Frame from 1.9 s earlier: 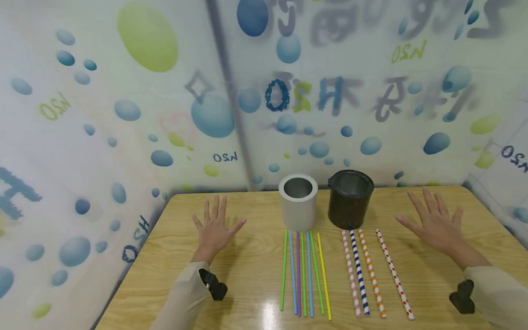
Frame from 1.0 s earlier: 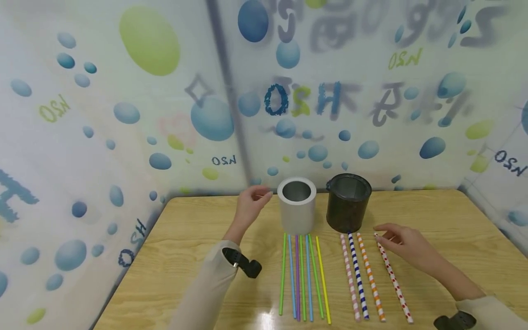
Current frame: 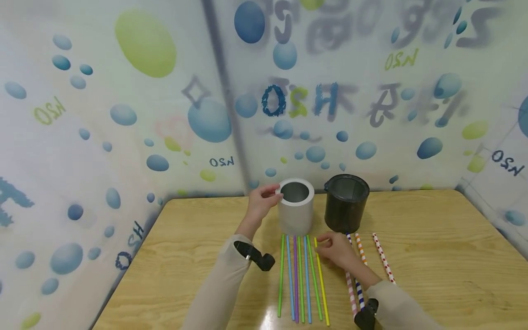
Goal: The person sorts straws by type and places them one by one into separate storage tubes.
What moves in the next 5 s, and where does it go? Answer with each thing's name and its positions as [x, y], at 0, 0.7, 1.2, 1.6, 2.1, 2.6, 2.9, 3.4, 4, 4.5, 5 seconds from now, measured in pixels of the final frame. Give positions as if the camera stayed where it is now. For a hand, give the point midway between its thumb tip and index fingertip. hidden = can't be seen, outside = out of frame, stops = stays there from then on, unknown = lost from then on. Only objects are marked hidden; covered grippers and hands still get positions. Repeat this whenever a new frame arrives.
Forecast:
yellow plastic straw: [322, 280] [323, 280] [323, 280] [323, 279] [322, 256] [319, 211] [312, 184] [300, 159] [292, 178] [286, 185] [286, 186]
right hand: [313, 245] [311, 246] [312, 245] [312, 241] [313, 218] [312, 177] [305, 153] [294, 129] [284, 160] [280, 177] [280, 179]

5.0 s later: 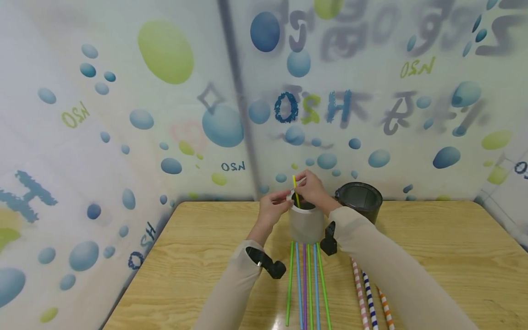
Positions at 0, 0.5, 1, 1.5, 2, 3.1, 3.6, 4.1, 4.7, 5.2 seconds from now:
green plastic straw: [323, 285] [323, 285] [323, 285] [323, 285] [323, 285] [323, 285] [324, 286] [328, 286] [329, 284] [329, 271]
right hand: [291, 185] [291, 188] [296, 189] [306, 196] [321, 221] [315, 249] [315, 250] [316, 249] [317, 246] [320, 231]

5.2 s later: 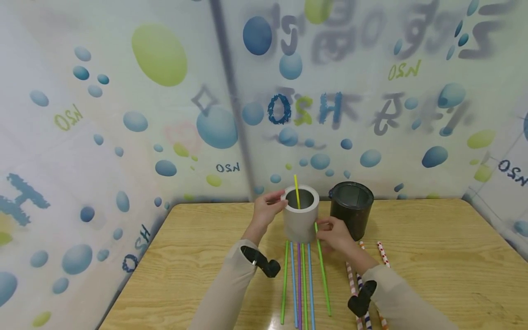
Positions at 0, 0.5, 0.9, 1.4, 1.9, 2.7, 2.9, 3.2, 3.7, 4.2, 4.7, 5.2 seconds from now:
green plastic straw: [323, 269] [322, 248] [317, 210] [310, 180] [308, 168] [303, 187] [303, 189] [302, 191] stops
right hand: [314, 230] [314, 203] [311, 175] [305, 146] [306, 136] [298, 171] [298, 175] [297, 177] [295, 179] [295, 177] [300, 189] [308, 217]

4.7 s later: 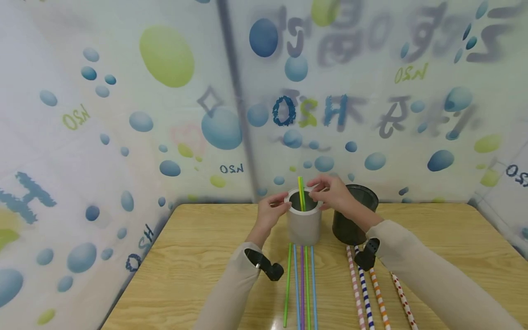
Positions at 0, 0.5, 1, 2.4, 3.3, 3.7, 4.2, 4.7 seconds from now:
blue plastic straw: [314, 288] [314, 288] [314, 288] [314, 288] [324, 286] [326, 279] [328, 255] [326, 221]
right hand: [305, 191] [312, 219] [312, 236] [307, 252] [311, 250] [313, 239] [319, 212] [315, 181]

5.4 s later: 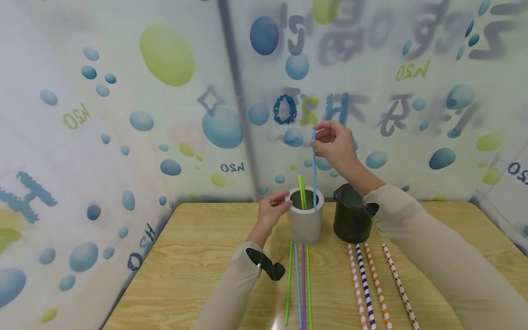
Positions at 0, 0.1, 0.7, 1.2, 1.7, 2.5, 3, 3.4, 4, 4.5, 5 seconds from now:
blue plastic straw: [315, 171] [313, 166] [314, 176] [312, 188] [309, 192] stops
right hand: [307, 135] [306, 131] [307, 149] [307, 171] [303, 178] [300, 179] [300, 179] [303, 178] [309, 190] [315, 217] [315, 237]

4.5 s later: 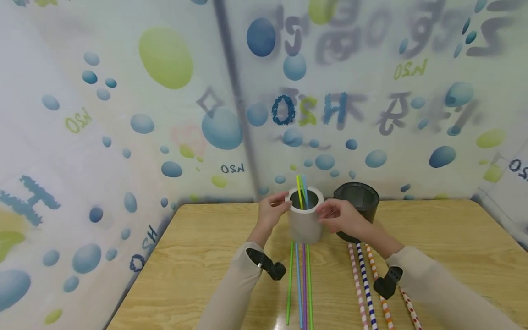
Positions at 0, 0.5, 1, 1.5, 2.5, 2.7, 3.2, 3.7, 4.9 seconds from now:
green plastic straw: [310, 287] [310, 287] [310, 287] [310, 287] [315, 287] [319, 288] [322, 288] [324, 280] [323, 212]
right hand: [314, 216] [315, 237] [310, 252] [305, 252] [305, 253] [306, 253] [308, 251] [312, 241] [317, 177]

